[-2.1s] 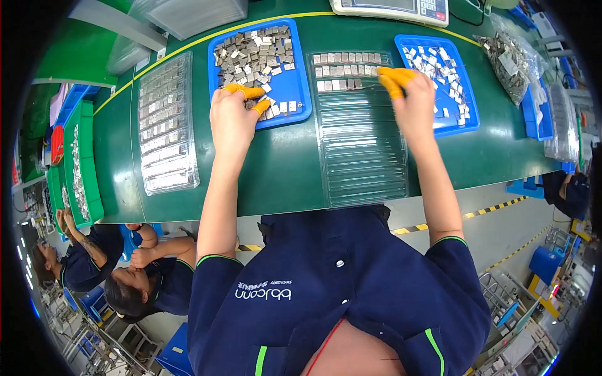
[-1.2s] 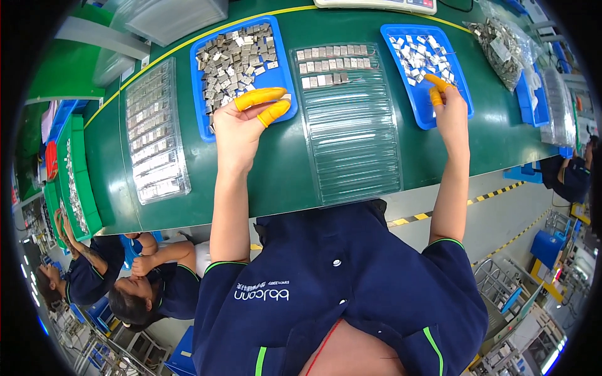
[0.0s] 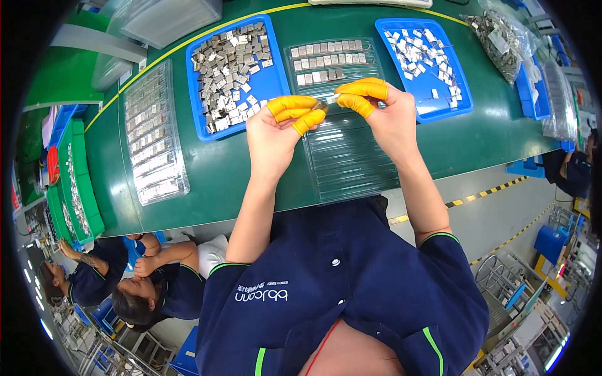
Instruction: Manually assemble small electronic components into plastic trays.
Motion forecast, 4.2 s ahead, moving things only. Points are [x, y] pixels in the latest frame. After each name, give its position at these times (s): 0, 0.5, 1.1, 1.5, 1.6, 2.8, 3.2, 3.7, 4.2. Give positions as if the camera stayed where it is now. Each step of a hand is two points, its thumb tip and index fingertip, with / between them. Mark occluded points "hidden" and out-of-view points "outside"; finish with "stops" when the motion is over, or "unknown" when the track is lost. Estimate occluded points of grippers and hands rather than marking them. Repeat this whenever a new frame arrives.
small metal connector shell: [319, 105] [330, 117] [350, 80] [348, 74] stops
small white connector insert: [333, 98] [336, 116] hidden hidden hidden hidden hidden hidden hidden
small metal connector shell: hidden hidden hidden hidden hidden [247, 81] [307, 113] [325, 127] [332, 127]
small white connector insert: hidden hidden hidden hidden hidden [394, 82] [319, 107] [329, 124] hidden
left hand: [313, 112]/[310, 95] [318, 123]/[318, 109] [313, 111]/[308, 89] [238, 104]/[233, 92] [226, 106]/[221, 94] [250, 92]/[245, 83] [303, 123]/[299, 108] [316, 136]/[314, 121] [321, 134]/[322, 115]
right hand: [345, 99]/[345, 89] [343, 119]/[340, 105] [357, 87]/[358, 75] [361, 77]/[360, 69] [383, 69]/[386, 58] [400, 92]/[405, 78] [332, 113]/[332, 94] [340, 131]/[338, 113] [338, 131]/[337, 120]

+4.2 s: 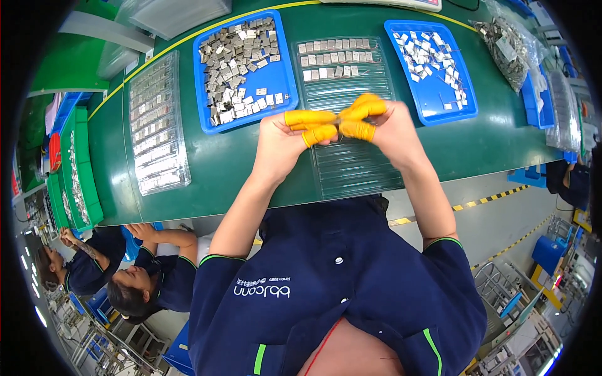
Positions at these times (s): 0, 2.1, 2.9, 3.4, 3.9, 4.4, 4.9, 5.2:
small metal connector shell: [338, 124] [362, 72] stops
small metal connector shell: hidden [277, 78] [317, 92] [324, 106] [339, 124] [351, 94] [369, 72] [368, 71]
small white connector insert: hidden hidden [446, 83] [346, 98] [346, 125] hidden hidden hidden
left hand: [326, 131]/[329, 113] [269, 84]/[270, 70] [314, 100]/[313, 85] [320, 113]/[324, 99] [324, 123]/[327, 111] [320, 114]/[321, 97] [234, 118]/[231, 106] [218, 108]/[209, 96]
right hand: [344, 129]/[343, 118] [542, 297]/[563, 291] [449, 97]/[450, 90] [356, 103]/[353, 89] [348, 128]/[347, 116] [360, 94]/[363, 87] [385, 77]/[382, 67] [420, 86]/[423, 81]

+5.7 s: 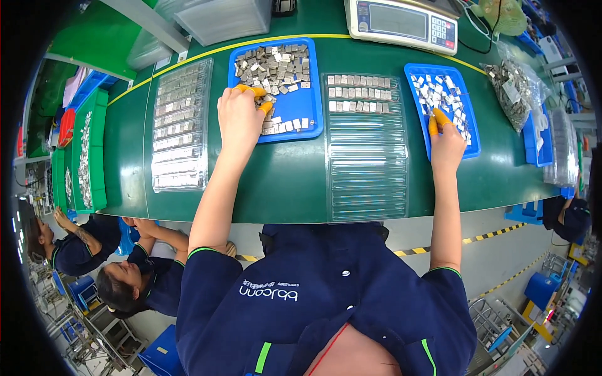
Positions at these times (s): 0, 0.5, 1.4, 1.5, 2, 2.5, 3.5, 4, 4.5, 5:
small metal connector shell: hidden [264, 99] [331, 121] [332, 121] [342, 137] [349, 156] [362, 133] [364, 140] [386, 176] [382, 118]
small white connector insert: [433, 113] [443, 114] [372, 132] [371, 129] [357, 134] [360, 156] hidden hidden hidden hidden
left hand: [261, 106]/[254, 98] [273, 103]/[261, 95] [324, 126]/[325, 114] [327, 127]/[328, 115] [338, 146]/[340, 130] [344, 160]/[346, 147] [361, 134]/[364, 123] [363, 142]/[365, 130] [376, 169]/[391, 163] [385, 117]/[387, 109]
right hand: [434, 123]/[439, 119] [445, 123]/[449, 113] [384, 137]/[388, 126] [381, 134]/[384, 124] [367, 142]/[372, 130] [362, 164]/[363, 149] [382, 145]/[384, 134] [387, 146]/[380, 137] [398, 184]/[393, 169] [405, 132]/[406, 120]

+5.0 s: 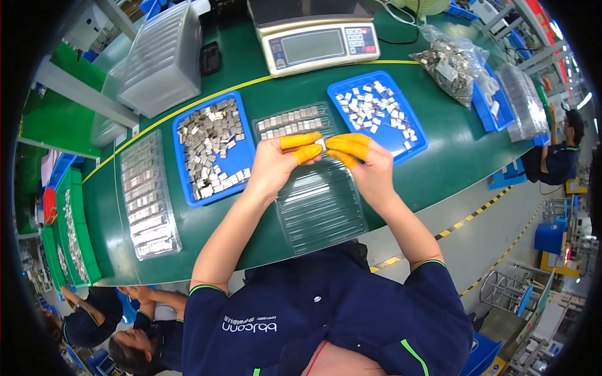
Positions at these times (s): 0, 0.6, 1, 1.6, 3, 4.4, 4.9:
small metal connector shell: [321, 144] [327, 131] hidden hidden [314, 118] stops
left hand: [313, 147]/[316, 137] [327, 168]/[321, 139] [326, 171]/[325, 140] [321, 260]/[343, 226] [210, 152]/[204, 146] [259, 185]/[257, 171] [258, 191]/[255, 178]
right hand: [338, 154]/[334, 143] [343, 140]/[336, 133] [366, 127]/[381, 86] [494, 169]/[507, 115] [392, 118]/[395, 112] [283, 172]/[279, 160] [277, 185]/[272, 173]

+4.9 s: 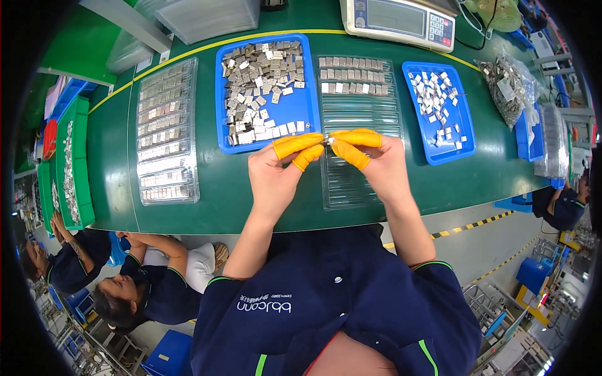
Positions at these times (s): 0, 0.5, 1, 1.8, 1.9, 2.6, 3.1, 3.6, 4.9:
small metal connector shell: [325, 141] [330, 171] [330, 103] stops
small metal connector shell: hidden hidden hidden [281, 98] [274, 98] [292, 116] [332, 140] [339, 155] [335, 103]
small white connector insert: hidden hidden hidden hidden hidden [424, 112] [343, 138] [343, 155] hidden
left hand: [315, 152]/[315, 137] [318, 171]/[324, 159] [278, 120]/[278, 107] [276, 104]/[267, 97] [276, 103]/[268, 95] [291, 126]/[286, 112] [321, 143]/[320, 128] [325, 155]/[327, 142] [337, 184]/[341, 169]
right hand: [339, 151]/[336, 136] [334, 178]/[329, 165] [339, 110]/[339, 100] [436, 124]/[440, 115] [432, 126]/[438, 119] [428, 117]/[432, 111] [348, 141]/[347, 126] [347, 155]/[345, 144] [345, 108]/[344, 99]

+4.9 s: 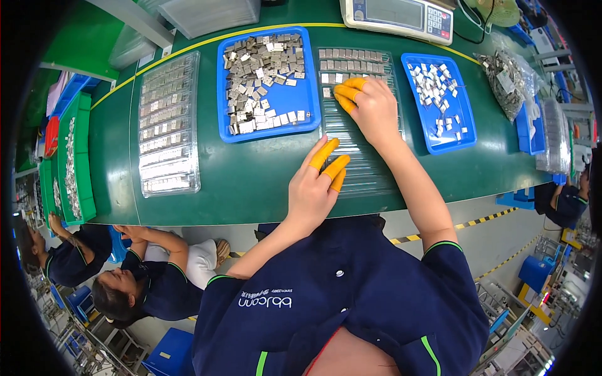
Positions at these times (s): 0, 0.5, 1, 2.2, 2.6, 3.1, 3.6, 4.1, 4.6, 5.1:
small metal connector shell: hidden hidden [260, 80] [339, 112] [349, 130] [334, 120] [342, 138] [340, 135] [339, 94] [341, 94]
small white connector insert: hidden hidden [444, 109] hidden hidden [344, 121] [347, 139] hidden hidden hidden
left hand: [338, 173]/[341, 158] [273, 88]/[270, 73] [269, 83]/[263, 75] [325, 116]/[335, 109] [338, 132]/[342, 125] [322, 123]/[327, 116] [330, 141]/[335, 134] [333, 144]/[339, 139] [342, 180]/[345, 168] [297, 107]/[291, 97]
right hand: [344, 98]/[343, 88] [432, 105]/[438, 91] [444, 118]/[449, 113] [358, 115]/[362, 97] [357, 124]/[356, 108] [355, 126]/[356, 114] [354, 141]/[350, 128] [345, 142]/[344, 131] [349, 101]/[348, 93] [407, 96]/[409, 84]

